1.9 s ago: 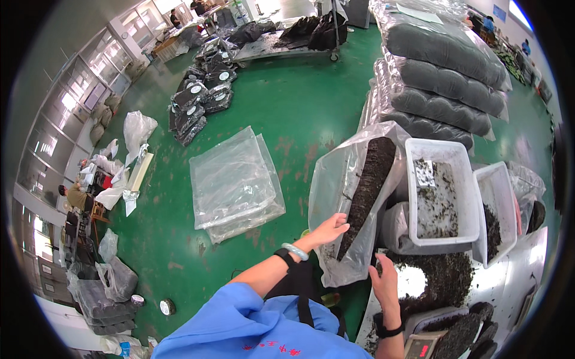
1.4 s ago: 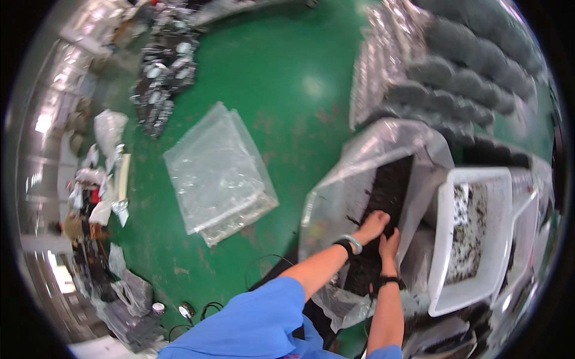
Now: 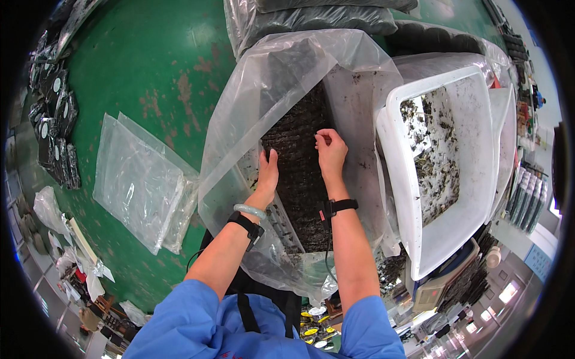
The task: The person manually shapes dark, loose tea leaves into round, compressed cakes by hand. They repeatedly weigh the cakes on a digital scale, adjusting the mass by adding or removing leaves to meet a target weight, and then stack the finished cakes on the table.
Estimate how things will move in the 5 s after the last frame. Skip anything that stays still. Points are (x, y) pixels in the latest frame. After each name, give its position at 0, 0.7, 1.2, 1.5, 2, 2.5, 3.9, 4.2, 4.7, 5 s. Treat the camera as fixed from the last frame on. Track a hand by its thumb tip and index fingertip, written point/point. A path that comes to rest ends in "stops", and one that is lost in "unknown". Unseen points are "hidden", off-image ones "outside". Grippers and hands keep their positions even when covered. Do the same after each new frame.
tall stack of dark round cakes: (307, 206) (307, 206) (307, 206) (299, 210) (312, 221) (311, 206) (316, 203) (322, 211) (328, 267) (332, 275)
long stack of dark round cakes: (298, 126) (300, 133) (295, 137) (285, 107) (297, 112) (295, 134) stops
left hand: (273, 150)/(263, 153) (264, 145)/(261, 149) (250, 137)/(259, 150) (250, 142)/(260, 149) (276, 170)/(289, 165) (292, 207)/(301, 205) (269, 237)/(282, 226) (266, 227)/(285, 223) (249, 188)/(273, 198) (229, 204)/(250, 202)
right hand: (318, 134)/(320, 135) (471, 235)/(481, 234) (320, 188)/(323, 174) (314, 175)/(328, 167) (315, 203)/(330, 160) (328, 203)/(334, 175) (345, 216)/(342, 196) (350, 229)/(347, 206) (385, 308)/(394, 292) (380, 297)/(395, 285)

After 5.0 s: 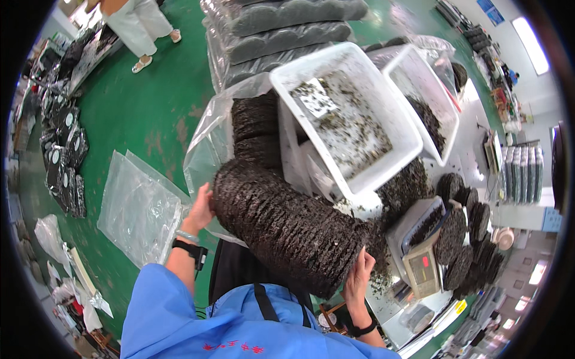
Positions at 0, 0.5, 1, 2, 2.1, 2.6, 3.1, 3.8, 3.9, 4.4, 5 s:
tall stack of dark round cakes: (287, 229) (369, 265) (437, 272) (421, 280) (424, 282) (448, 300) (466, 312) (457, 300) (461, 296) (470, 260) (475, 253)
left hand: (207, 182)/(225, 190) (261, 265)/(257, 248) (344, 271)/(336, 262) (334, 283)/(332, 275) (334, 283)/(332, 275) (344, 279)/(347, 271) (353, 272)/(356, 264) (376, 278)/(334, 243) (381, 273)/(344, 236) (400, 221)/(384, 180) (402, 214)/(386, 172)
right hand: (355, 264)/(363, 244) (354, 238)/(344, 235) (377, 234)/(384, 225) (376, 219)/(376, 217) (378, 220)/(379, 218) (430, 209)/(429, 205) (397, 257)/(400, 256) (440, 225)/(443, 218) (406, 254)/(411, 247) (379, 239)/(380, 235) (382, 232)/(380, 233)

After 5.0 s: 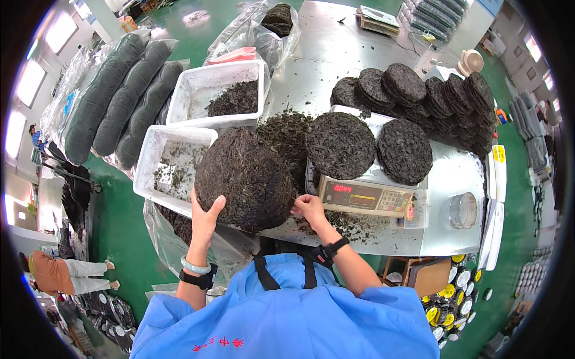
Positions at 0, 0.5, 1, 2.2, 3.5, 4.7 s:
tall stack of dark round cakes: (245, 180) (250, 177) (256, 181) (249, 194) (250, 188) (228, 197)
small batch of dark round cakes: hidden hidden hidden (260, 161) (346, 126) (279, 160)
left hand: (223, 198)/(201, 182) (244, 201)/(206, 179) (260, 203)/(216, 180) (229, 200)/(205, 171) (227, 201)/(200, 187) (257, 175)/(248, 157)
right hand: (294, 201)/(294, 203) (260, 180)/(255, 177) (242, 174)/(245, 172) (284, 194)/(288, 171) (364, 141)/(381, 127) (314, 163)/(326, 137)

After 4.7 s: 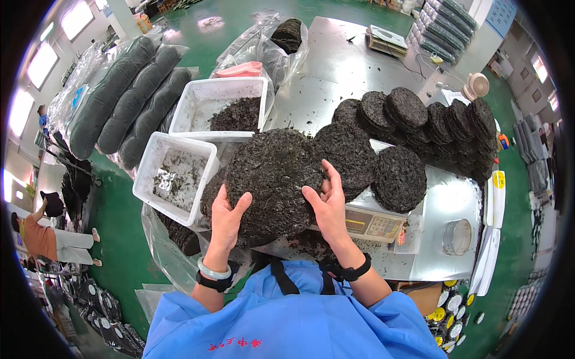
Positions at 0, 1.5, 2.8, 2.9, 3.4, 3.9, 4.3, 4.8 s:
tall stack of dark round cakes: (220, 205) (220, 205) (244, 202) (249, 201) (247, 211) stops
small batch of dark round cakes: (274, 180) (148, 194) (341, 156) (341, 156) (336, 157) (354, 138) (341, 162) (348, 168)
left hand: (249, 194)/(243, 176) (153, 221)/(147, 213) (228, 212)/(205, 190) (225, 211)/(202, 190) (331, 216)/(310, 190) (305, 176)/(290, 173) (316, 170)/(293, 169) (310, 202)/(278, 173)
right hand: (305, 187)/(321, 163) (175, 192)/(179, 190) (276, 224)/(273, 204) (266, 241)/(262, 221) (370, 152)/(389, 142) (371, 174)/(361, 160) (361, 136)/(362, 129) (385, 146)/(387, 131)

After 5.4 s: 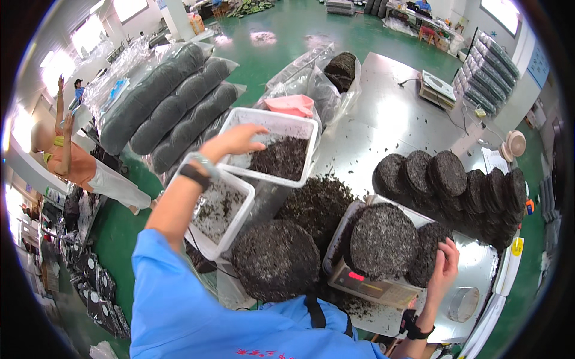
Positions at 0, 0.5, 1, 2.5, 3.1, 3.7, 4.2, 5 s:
small batch of dark round cakes: (384, 241) (384, 241) (384, 241) (392, 245) (403, 249) (447, 258) (483, 172) (473, 181)
left hand: (260, 150)/(265, 134) (279, 162)/(281, 154) (285, 146)/(287, 143) (377, 203)/(366, 190) (376, 236)/(367, 220) (397, 267)/(404, 235) (291, 207)/(296, 169) (248, 277)/(227, 251)
right hand: (441, 253)/(441, 247) (438, 292)/(436, 289) (423, 278)/(421, 273) (351, 281)/(372, 254) (396, 259)/(415, 252) (435, 271)/(435, 266) (481, 185)/(477, 186) (417, 238)/(436, 227)

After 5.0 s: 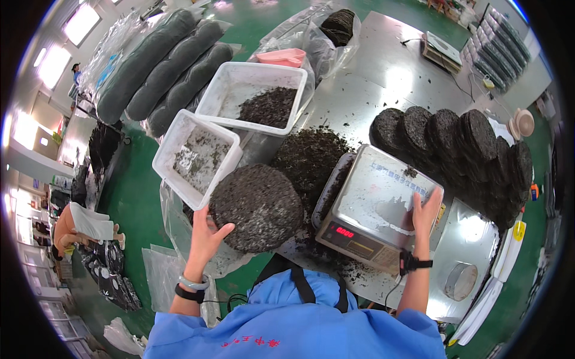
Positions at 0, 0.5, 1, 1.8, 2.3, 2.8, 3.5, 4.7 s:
tall stack of dark round cakes: (256, 207) (259, 201) (263, 210) (239, 223) stops
small batch of dark round cakes: hidden hidden (345, 184) (265, 177) (258, 184) (230, 165) (142, 194) (332, 202)
left hand: (232, 228)/(211, 202) (236, 217)/(221, 193) (246, 222)/(221, 196) (247, 205)/(247, 187) (241, 208)/(242, 189) (223, 206)/(217, 188) (141, 226)/(136, 216) (293, 202)/(288, 172)
right hand: (414, 197)/(434, 187) (253, 250)/(265, 208) (368, 215)/(397, 195) (313, 205)/(321, 191) (282, 212)/(281, 211) (255, 211)/(251, 206) (179, 146)/(187, 144) (368, 220)/(367, 204)

